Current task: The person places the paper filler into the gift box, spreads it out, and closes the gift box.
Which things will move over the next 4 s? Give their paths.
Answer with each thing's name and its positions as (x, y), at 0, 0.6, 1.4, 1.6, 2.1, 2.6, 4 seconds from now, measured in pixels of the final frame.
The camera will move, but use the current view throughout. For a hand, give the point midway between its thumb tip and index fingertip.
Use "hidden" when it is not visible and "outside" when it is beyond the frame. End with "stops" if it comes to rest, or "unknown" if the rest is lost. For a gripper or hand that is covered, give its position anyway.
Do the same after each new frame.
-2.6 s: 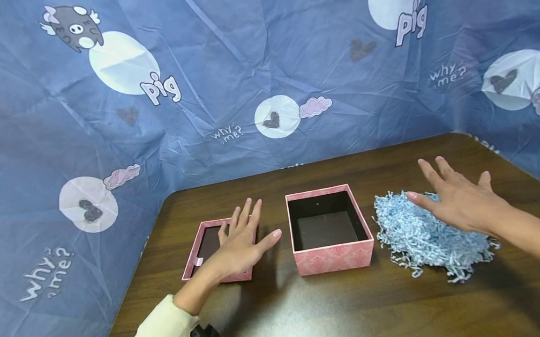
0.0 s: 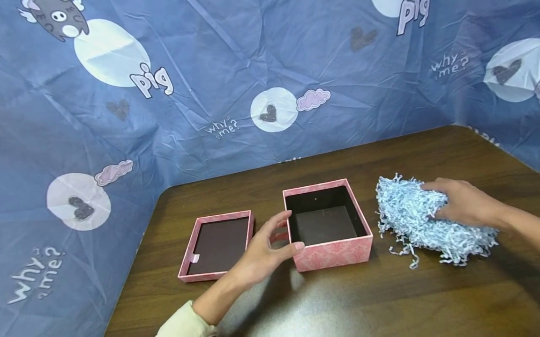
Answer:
light blue shredded paper filler: (430, 221) (437, 203) (437, 185) (434, 180) (414, 173) (385, 176) (327, 203)
right hand: (416, 199) (428, 181) (432, 165) (429, 159) (412, 152) (382, 154) (325, 185)

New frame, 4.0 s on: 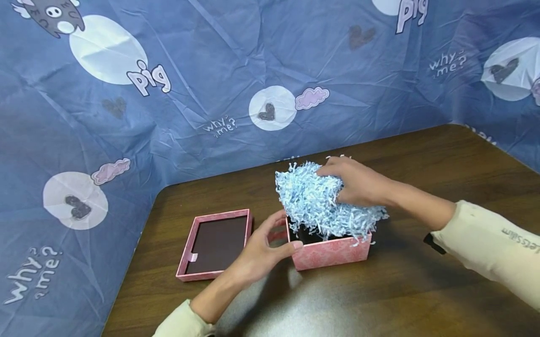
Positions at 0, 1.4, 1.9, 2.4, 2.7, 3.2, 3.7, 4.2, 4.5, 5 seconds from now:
light blue shredded paper filler: (326, 202) (312, 216) (312, 217) (313, 216) (313, 219) (313, 221) (320, 220) stops
right hand: (324, 184) (310, 217) (305, 214) (302, 206) (299, 210) (301, 216) (310, 202) (327, 196) (324, 205) (320, 209)

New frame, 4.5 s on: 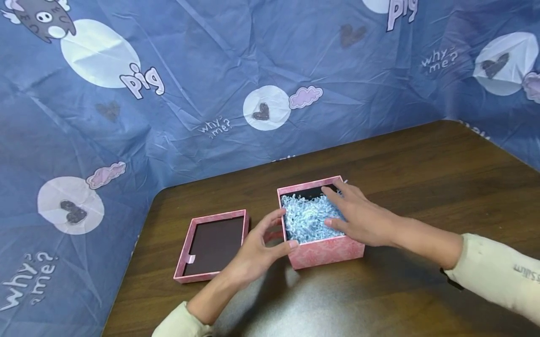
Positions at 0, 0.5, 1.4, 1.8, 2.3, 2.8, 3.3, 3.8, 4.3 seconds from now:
left hand: (288, 222) (288, 222) (288, 222) (288, 222) (288, 222) (288, 222) (288, 222) (288, 222) (277, 218)
right hand: (319, 204) (314, 207) (305, 209) (313, 203) (338, 199) (332, 208) (319, 213) (320, 195) (313, 192)

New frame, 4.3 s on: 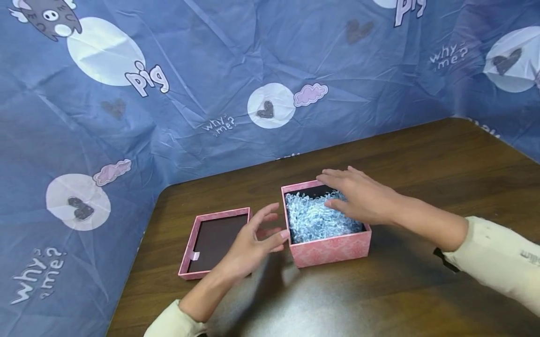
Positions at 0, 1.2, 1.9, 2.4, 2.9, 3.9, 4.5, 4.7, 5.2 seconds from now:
pink gift box lid with bow: (217, 242) (217, 242) (217, 242) (217, 242) (217, 241) (213, 236) (208, 224) (207, 216) (218, 200)
left hand: (281, 216) (229, 212) (190, 224) (193, 234) (198, 240) (193, 232) (188, 222) (187, 215) (194, 203)
right hand: (317, 191) (264, 201) (230, 233) (236, 243) (229, 257) (225, 253) (224, 242) (227, 235) (239, 219)

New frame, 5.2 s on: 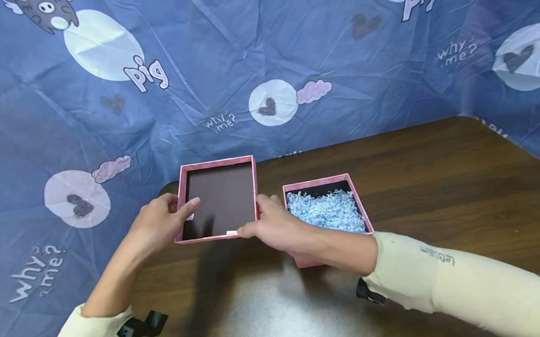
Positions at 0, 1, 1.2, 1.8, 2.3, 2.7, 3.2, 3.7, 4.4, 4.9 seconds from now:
pink gift box lid with bow: (218, 199) (275, 184) (290, 178) (313, 175) (310, 174) (311, 171) (314, 170) (319, 170) (326, 185) (326, 190)
left hand: (194, 202) (244, 192) (258, 189) (277, 185) (268, 176) (262, 174) (262, 172) (264, 179) (275, 201) (279, 213)
right hand: (240, 219) (299, 202) (315, 195) (343, 187) (351, 177) (358, 171) (359, 170) (360, 168) (356, 176) (355, 184)

